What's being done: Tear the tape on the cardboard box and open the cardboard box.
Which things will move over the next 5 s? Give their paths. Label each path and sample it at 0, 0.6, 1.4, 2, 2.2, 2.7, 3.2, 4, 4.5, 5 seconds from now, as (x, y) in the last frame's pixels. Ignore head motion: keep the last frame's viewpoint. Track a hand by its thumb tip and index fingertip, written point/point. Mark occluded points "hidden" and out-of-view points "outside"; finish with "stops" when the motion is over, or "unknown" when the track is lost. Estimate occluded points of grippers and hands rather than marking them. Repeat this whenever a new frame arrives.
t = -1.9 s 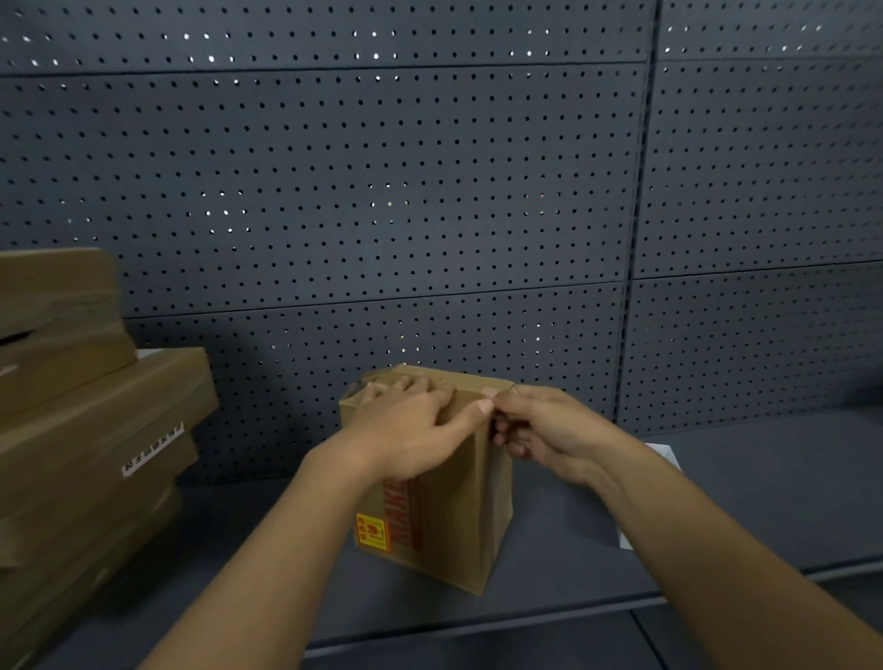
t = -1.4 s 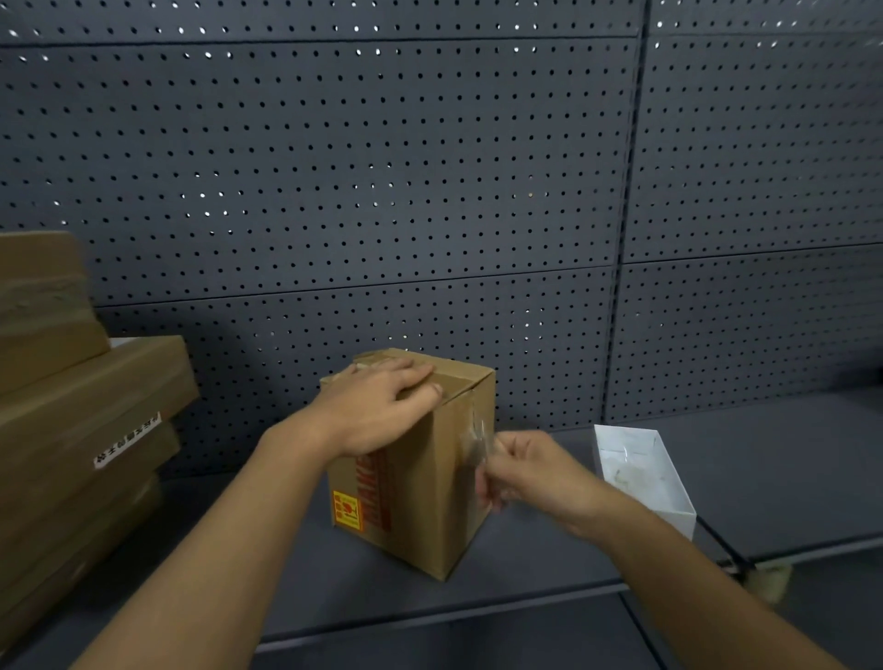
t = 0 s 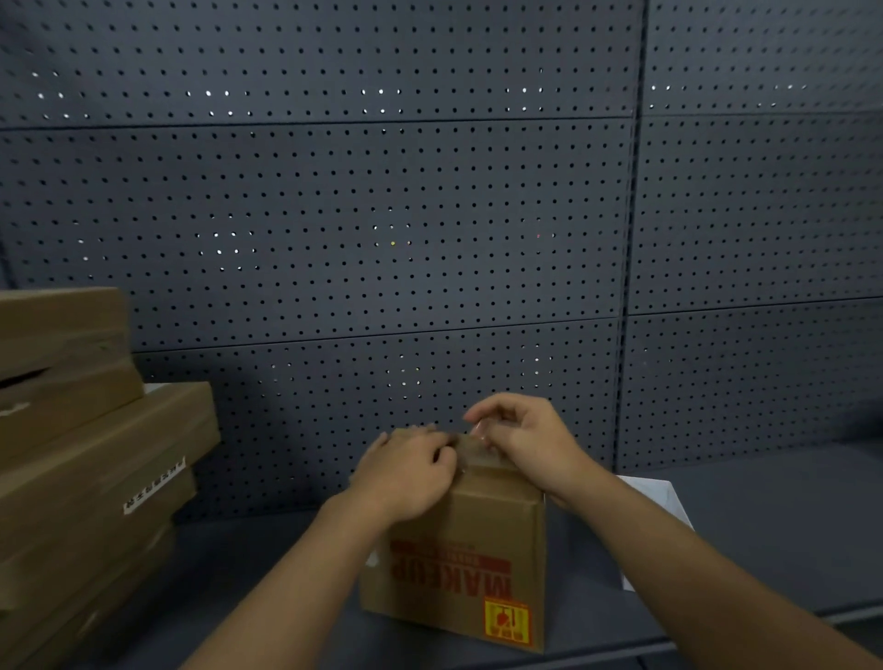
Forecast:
brown cardboard box with red MAKEUP print: (453, 550) (449, 524) (451, 522) (446, 525) (446, 522) (446, 524) (427, 527) (420, 530) (418, 531) (417, 519)
strip of clear packing tape: (476, 441) (513, 424) (533, 444) hidden hidden hidden (510, 519) (511, 500) (500, 508) (511, 509)
left hand: (449, 445)/(456, 430) (434, 438)/(431, 417) (438, 453)/(489, 431) (430, 457)/(481, 434) (434, 455)/(481, 433) (436, 454)/(482, 434) (459, 448)/(464, 441) (449, 450)/(453, 457) (447, 448)/(453, 454) (450, 436)/(449, 442)
right hand: (491, 430)/(468, 423) (541, 430)/(542, 400) (547, 451)/(529, 448) (556, 455)/(548, 461) (553, 472)/(545, 476) (533, 513)/(524, 514) (528, 535)/(524, 539) (510, 519)/(493, 487) (503, 509)/(512, 514) (519, 528)/(517, 507)

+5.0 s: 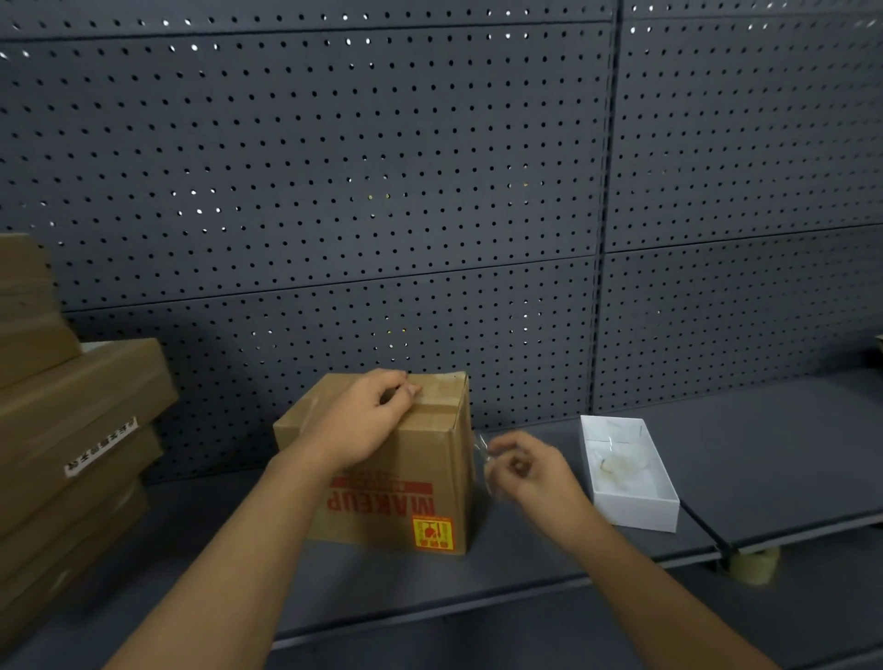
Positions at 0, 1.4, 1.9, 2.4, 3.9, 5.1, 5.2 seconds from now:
strip of clear packing tape: (481, 453) (382, 353) (419, 348) (441, 352) hidden hidden hidden
left hand: (417, 384)/(419, 390) (378, 358)/(385, 355) (401, 347)/(409, 334) (431, 360)/(444, 331) (442, 399)/(440, 375) stops
right hand: (490, 471)/(488, 451) (411, 381)/(393, 356) (439, 341)/(431, 358) (446, 346)/(445, 347) (643, 451)/(636, 449) (634, 442)/(638, 443) (628, 432)/(634, 431)

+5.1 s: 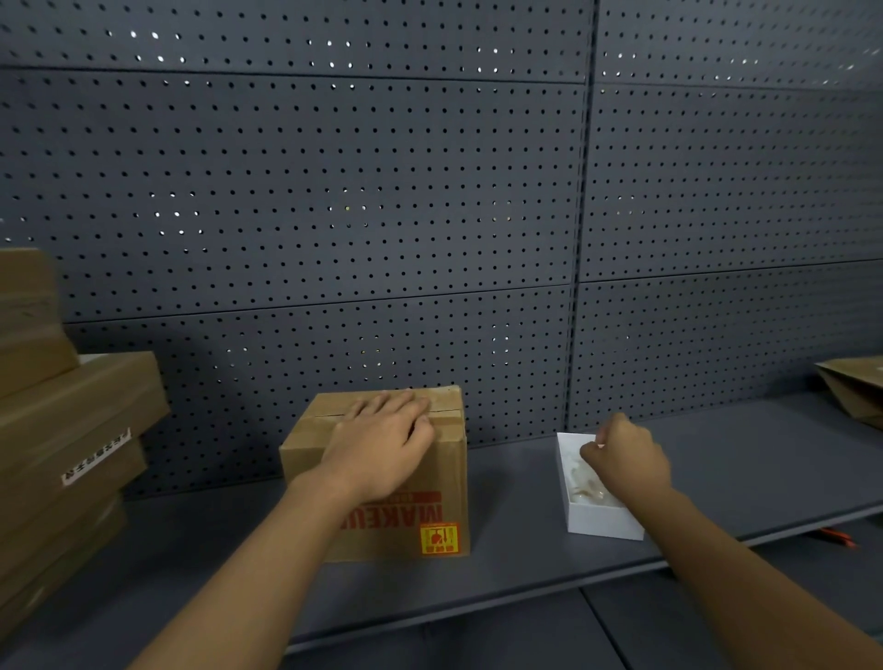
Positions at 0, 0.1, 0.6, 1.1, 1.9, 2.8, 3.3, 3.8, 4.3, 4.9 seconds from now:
brown cardboard box with red MAKEUP print: (384, 483) (383, 483) (387, 481) (381, 480) (393, 478) (406, 475) (394, 473) (381, 475) (363, 427) (365, 418)
left hand: (425, 412)/(429, 392) (425, 413)/(429, 392) (402, 397)/(411, 387) (348, 398)/(306, 382) (345, 441)/(349, 434) (367, 508)/(360, 377) (353, 444)/(305, 402) (347, 446)/(281, 396) (306, 405)/(236, 383) (287, 400)/(231, 399)
right hand: (605, 455)/(609, 456) (600, 446)/(605, 446) (443, 400)/(439, 395) (424, 425)/(435, 369) (445, 407)/(430, 375) (420, 404)/(452, 331) (459, 326)/(448, 368) (477, 341)/(447, 365) (489, 373)/(482, 413) (485, 400)/(485, 422)

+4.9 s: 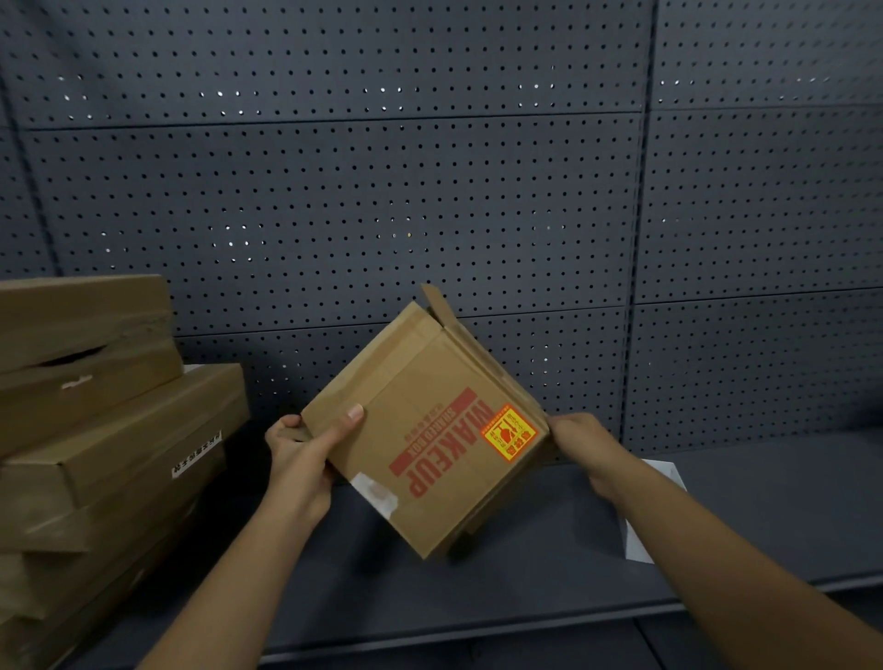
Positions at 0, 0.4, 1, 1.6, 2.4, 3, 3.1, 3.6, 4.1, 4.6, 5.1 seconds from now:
brown cardboard box with red MAKEUP print: (428, 431) (454, 436) (461, 451) (448, 434) (436, 416) (456, 443) (459, 449) (437, 438) (430, 440) (431, 423) (441, 441)
left hand: (356, 411)/(305, 408) (365, 418)/(320, 418) (379, 452)/(346, 440) (363, 460)/(334, 446) (358, 455)/(346, 448) (369, 462)/(346, 454) (372, 465)/(349, 455) (353, 462)/(337, 454) (353, 465)/(345, 450) (348, 416)/(330, 403) (367, 377)/(357, 362)
right hand: (540, 419)/(540, 441) (549, 415)/(524, 405) (545, 387)/(524, 413) (582, 369)/(556, 391) (503, 473)/(488, 483) (517, 452)/(510, 459) (519, 466)/(520, 481) (505, 483)/(493, 468) (504, 535)/(516, 474) (536, 421)/(562, 400) (520, 409)/(561, 379)

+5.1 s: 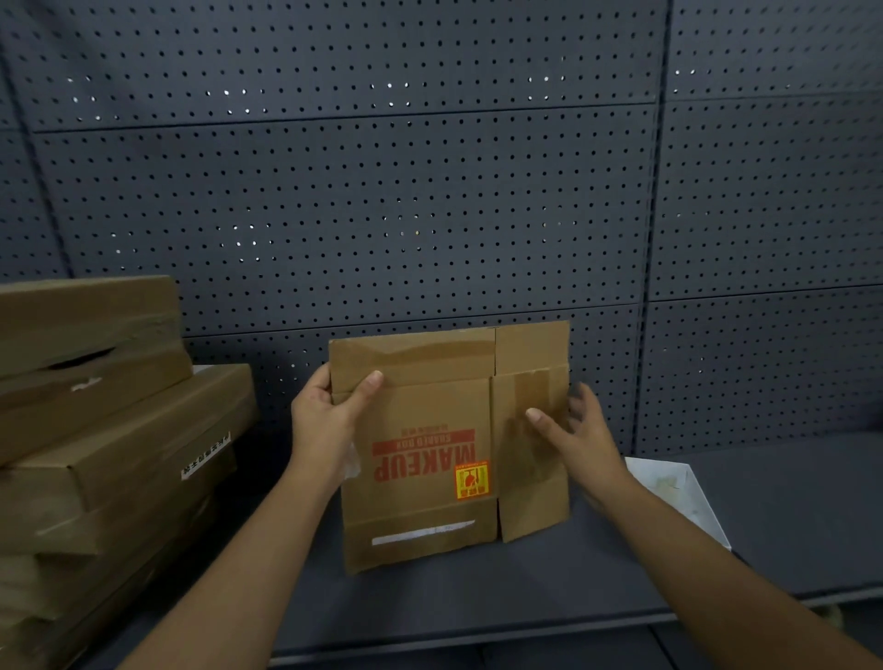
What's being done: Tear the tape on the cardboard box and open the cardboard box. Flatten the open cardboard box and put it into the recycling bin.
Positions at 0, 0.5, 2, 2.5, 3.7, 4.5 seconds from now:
brown cardboard box with red MAKEUP print: (451, 442) (460, 433) (795, 454) outside outside outside
left hand: (375, 377)/(366, 363) (382, 437)/(377, 428) (642, 387)/(624, 387) outside outside outside
right hand: (531, 409)/(573, 378) (554, 410)/(557, 402) outside outside unknown

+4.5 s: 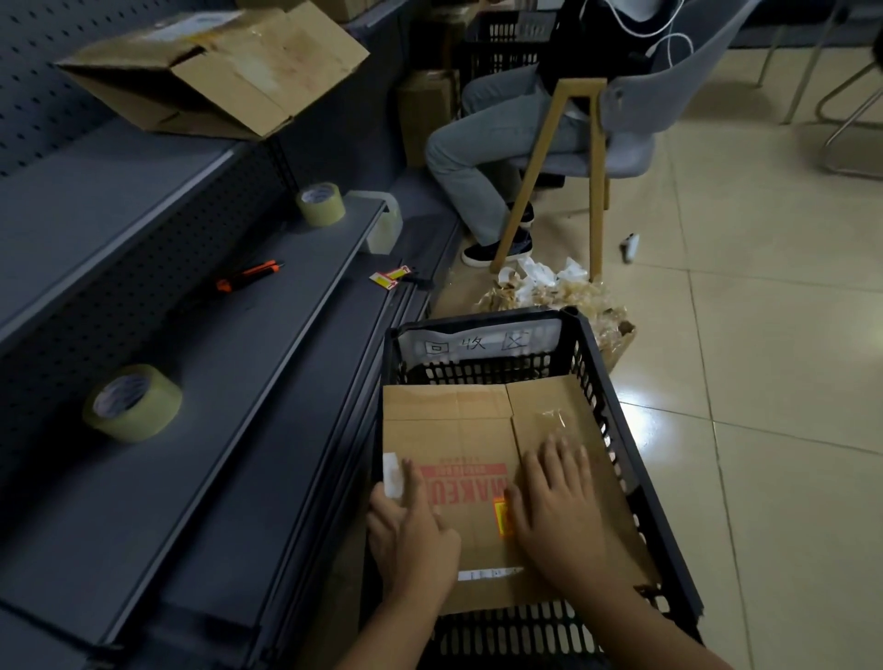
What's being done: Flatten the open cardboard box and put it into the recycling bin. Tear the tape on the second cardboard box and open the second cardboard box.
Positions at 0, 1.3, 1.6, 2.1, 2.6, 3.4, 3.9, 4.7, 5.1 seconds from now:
brown cardboard box with red MAKEUP print: (497, 495) (495, 498) (495, 503) (485, 510) (485, 510) (485, 510) (485, 510) hidden hidden
left hand: (433, 507)/(402, 451) (475, 529)/(460, 492) (458, 562)/(460, 499) (439, 565)/(448, 525) (451, 529)/(453, 527) (195, 544)/(199, 506) outside unknown
right hand: (512, 486)/(531, 454) (494, 520)/(508, 484) (510, 523)/(520, 482) (521, 524)/(521, 528) (495, 503)/(497, 502) (356, 474)/(365, 436) outside/(29, 447) unknown

